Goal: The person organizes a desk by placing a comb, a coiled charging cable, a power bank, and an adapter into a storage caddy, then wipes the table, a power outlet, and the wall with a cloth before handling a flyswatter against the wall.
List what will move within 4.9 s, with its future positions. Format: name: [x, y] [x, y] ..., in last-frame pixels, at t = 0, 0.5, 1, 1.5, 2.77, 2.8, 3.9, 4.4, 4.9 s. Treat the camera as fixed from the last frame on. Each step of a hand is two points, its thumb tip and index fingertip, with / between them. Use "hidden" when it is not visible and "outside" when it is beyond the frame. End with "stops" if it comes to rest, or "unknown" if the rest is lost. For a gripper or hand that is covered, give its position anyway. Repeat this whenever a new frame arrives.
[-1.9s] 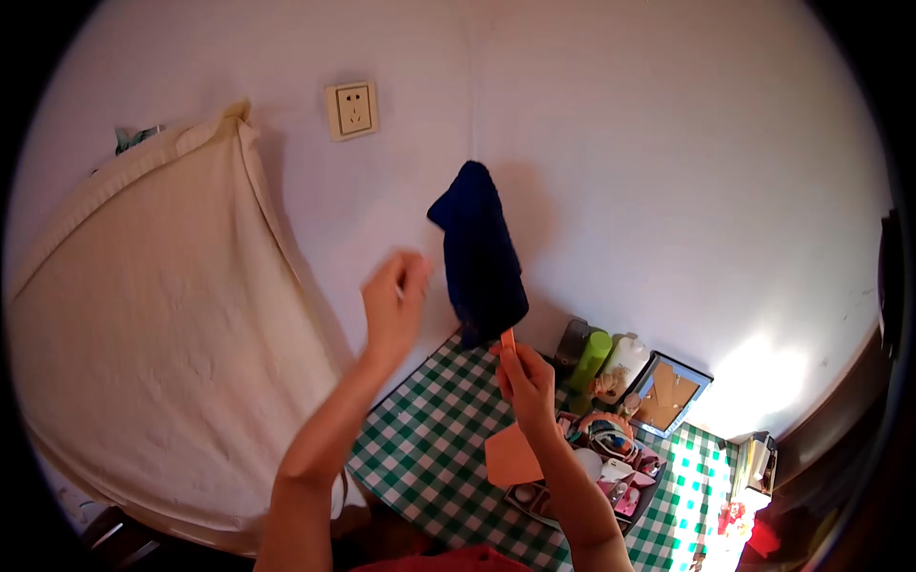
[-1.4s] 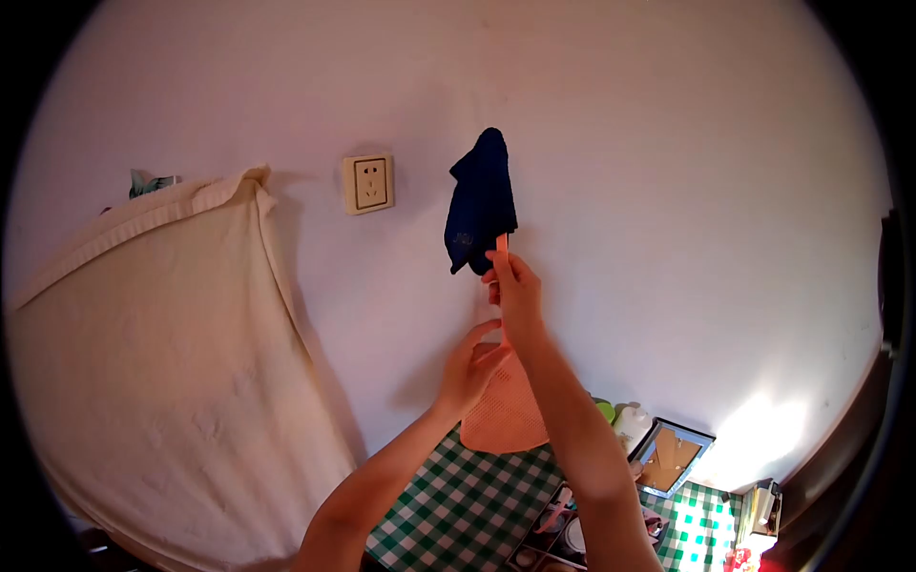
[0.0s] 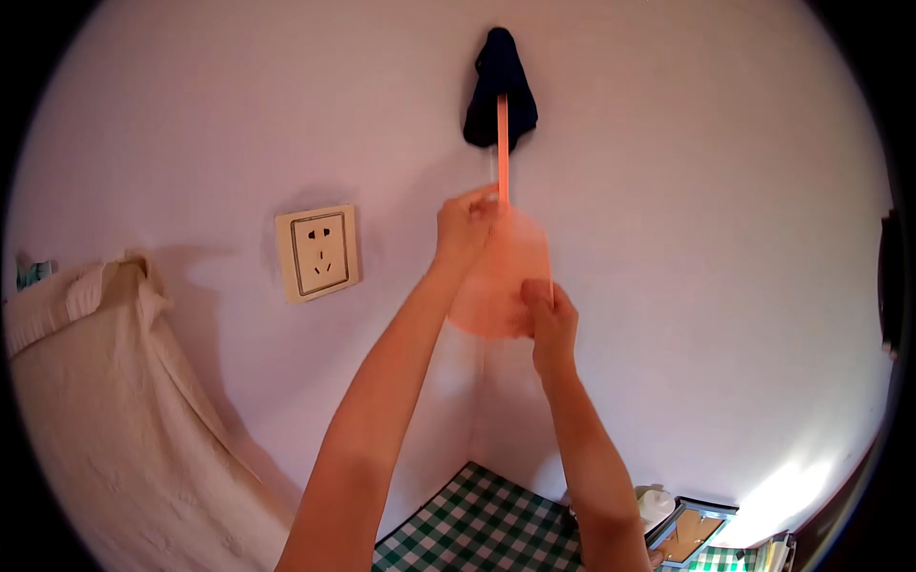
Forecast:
dark blue cloth: [499, 89] [504, 118] [502, 30] [505, 23] outside outside outside [454, 18] [488, 186]
orange plastic flyswatter: [504, 183] [507, 223] [511, 110] [522, 90] [498, 30] [497, 22] outside [494, 81] [505, 297]
left hand: [498, 209]/[499, 189] [491, 345]/[471, 306] [499, 222]/[488, 211] [517, 215]/[500, 203] [471, 155]/[463, 144] [470, 148]/[462, 140] [431, 169]/[442, 156] [429, 190]/[446, 175] [507, 316]/[504, 279]
right hand: [527, 284]/[522, 288] [533, 327]/[526, 330] [545, 196]/[538, 204] [539, 205]/[521, 206] [514, 101]/[503, 105] [514, 86]/[503, 91] [516, 33]/[515, 31] [538, 168]/[528, 161] [508, 428]/[513, 412]

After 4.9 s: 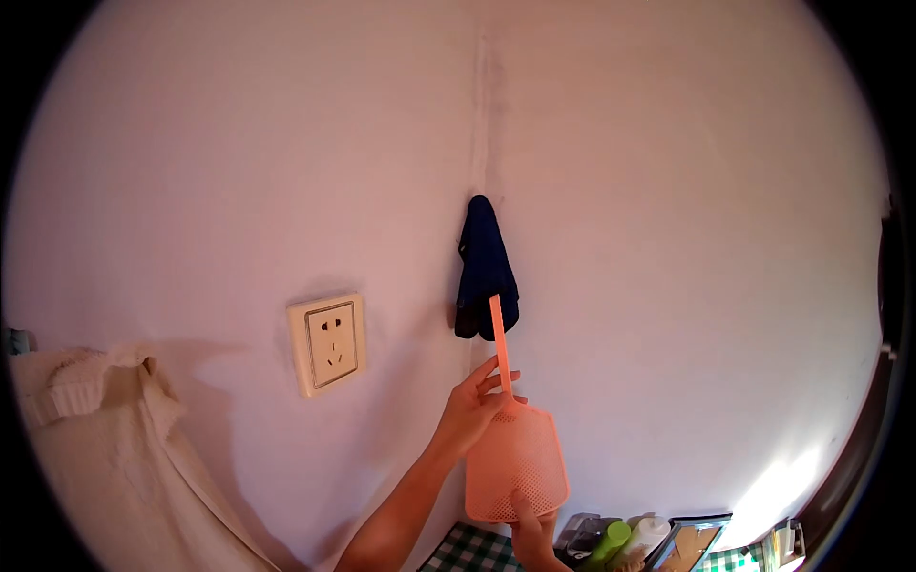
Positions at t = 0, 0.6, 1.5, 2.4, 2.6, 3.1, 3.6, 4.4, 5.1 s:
dark blue cloth: [485, 269] [495, 269] [489, 32] [489, 60] [489, 14] [493, 38] [495, 280] [507, 476] outside
orange plastic flyswatter: [505, 375] [499, 380] [491, 73] [504, 120] [505, 49] [502, 88] [498, 393] [472, 554] outside
left hand: [510, 393]/[502, 357] [504, 344]/[493, 313] [452, 357]/[456, 333] [458, 382]/[465, 359] [457, 379]/[464, 355] [451, 361]/[459, 337] [485, 343]/[478, 328] [484, 523]/[482, 497] outside
right hand: [519, 493]/[519, 477] [499, 494]/[507, 474] [498, 128]/[511, 135] [518, 199]/[522, 207] [520, 100]/[535, 94] [515, 164]/[525, 173] [498, 519]/[504, 497] [561, 546]/[578, 510] outside/[647, 555]

